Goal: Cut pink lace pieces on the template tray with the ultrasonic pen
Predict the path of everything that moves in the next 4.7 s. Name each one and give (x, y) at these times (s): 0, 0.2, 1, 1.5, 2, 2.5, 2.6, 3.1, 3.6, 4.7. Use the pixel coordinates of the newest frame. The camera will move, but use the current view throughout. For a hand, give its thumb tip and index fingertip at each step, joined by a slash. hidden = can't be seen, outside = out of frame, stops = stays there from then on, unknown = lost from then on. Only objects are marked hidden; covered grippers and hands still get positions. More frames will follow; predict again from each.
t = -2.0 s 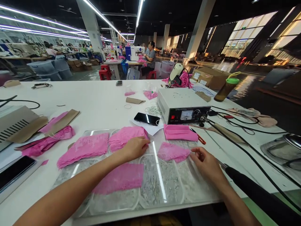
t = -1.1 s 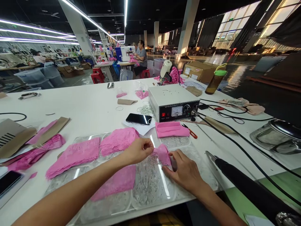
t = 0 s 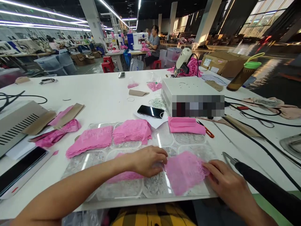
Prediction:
pink lace piece: (185, 171) (190, 173) (190, 176) (190, 176) (183, 172) (183, 168) stops
pink lace piece: (123, 175) (123, 175) (126, 172) (128, 173) (135, 171) (133, 174) stops
left hand: (160, 170)/(165, 170) (161, 169)/(166, 168) (126, 167)/(129, 171) (128, 177)/(134, 168) (137, 182)/(147, 170) (162, 168)/(170, 168) (166, 155)/(170, 157) (178, 127)/(177, 123) (177, 124)/(176, 120) (185, 120)/(182, 117)
right hand: (211, 169)/(201, 166) (217, 177)/(205, 170) (146, 174)/(143, 176) (148, 175)/(147, 174) (191, 167)/(183, 164) (193, 157)/(185, 151) (191, 146)/(185, 141) (184, 129)/(180, 128) (183, 129)/(181, 129) (192, 122)/(189, 121)

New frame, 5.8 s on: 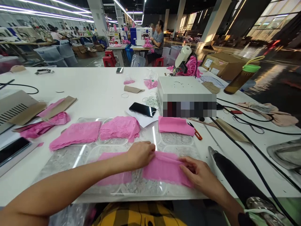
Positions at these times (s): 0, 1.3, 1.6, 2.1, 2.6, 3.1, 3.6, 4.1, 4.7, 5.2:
sheer pink mesh piece: (168, 168) (171, 171) (168, 171) (162, 176) (170, 176) (167, 169) (156, 174) (156, 174) (156, 174) (164, 166)
sheer pink mesh piece: (168, 167) (171, 169) (169, 169) (164, 169) (168, 167) (149, 160) (127, 167) (125, 169) (116, 170) (108, 167)
left hand: (152, 155)/(152, 157) (175, 156)/(177, 158) (174, 156)/(178, 158) (169, 164)/(170, 168) (173, 157)/(169, 168) (144, 151)/(140, 157) (114, 159)/(111, 164) (103, 162)/(104, 169) (93, 167)/(98, 168) (148, 182)/(158, 173)
right hand: (179, 165)/(176, 165) (185, 170)/(180, 161) (182, 170)/(185, 177) (162, 163)/(160, 167) (167, 175)/(174, 176) (175, 179)/(172, 173) (143, 158)/(142, 155) (135, 156)/(139, 162) (151, 151)/(151, 152) (174, 169)/(172, 171)

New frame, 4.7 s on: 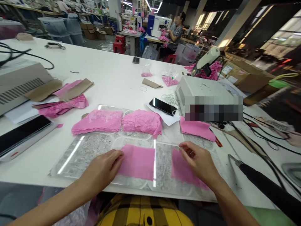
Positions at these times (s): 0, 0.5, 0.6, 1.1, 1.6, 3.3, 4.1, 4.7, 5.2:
sheer pink mesh piece: (186, 169) (191, 166) (192, 167) (194, 167) (208, 172) (193, 171) stops
black ultrasonic pen: (269, 188) (269, 188) (269, 188) (269, 188) (269, 188) hidden outside outside outside
left hand: (121, 157)/(123, 158) (176, 179)/(183, 171) (176, 178)/(184, 171) (170, 175)/(184, 172) (195, 177)/(208, 177) (211, 187)/(219, 189) (211, 190)/(222, 190) (212, 191)/(221, 191) (213, 192)/(222, 191)
right hand: (179, 150)/(178, 151) (200, 170)/(198, 172) (206, 171)/(204, 175) (215, 172)/(213, 178) (229, 194)/(227, 187) unknown

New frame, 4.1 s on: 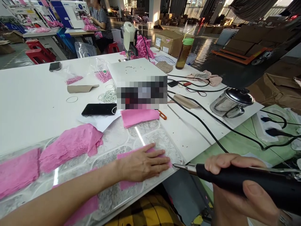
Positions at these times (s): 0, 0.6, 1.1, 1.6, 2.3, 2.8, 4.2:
black ultrasonic pen: (247, 183) (243, 181) (244, 182) (243, 182) (246, 184) (245, 183) (180, 173)
left hand: (160, 176)/(170, 167) (161, 176)/(171, 167) (162, 177)/(170, 168) (162, 177)/(170, 168) (162, 177)/(170, 168) (162, 177)/(170, 168) (114, 177)/(130, 174)
right hand: (248, 182)/(237, 165) (237, 179)/(228, 164) (238, 181)/(230, 165) (232, 177)/(226, 166) (235, 181)/(228, 168) (229, 177)/(224, 168) (191, 176)/(174, 161)

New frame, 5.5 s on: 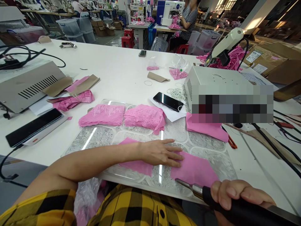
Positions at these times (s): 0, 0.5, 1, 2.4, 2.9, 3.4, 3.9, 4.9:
black ultrasonic pen: hidden hidden (237, 204) hidden hidden (197, 197) (198, 195) (207, 196)
left hand: (169, 162)/(179, 171) (168, 162)/(178, 168) (169, 162)/(179, 168) (145, 158)/(154, 165) (137, 180)/(147, 169) (136, 183)/(149, 168) (139, 185)/(152, 163) (137, 188)/(152, 168)

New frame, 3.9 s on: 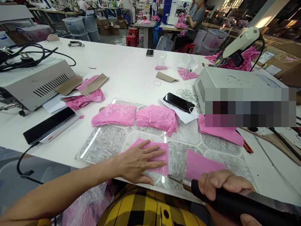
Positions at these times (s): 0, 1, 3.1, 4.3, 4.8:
black ultrasonic pen: (235, 203) (244, 204) (153, 178) (126, 170) (124, 169)
left hand: (154, 186)/(167, 164) (153, 189)/(167, 170) (117, 153)/(131, 155) (117, 156)/(127, 159) (118, 156)/(127, 158)
right hand: (250, 215)/(233, 193) (253, 216)/(231, 192) (159, 179)/(156, 166) (129, 170)/(129, 159) unknown

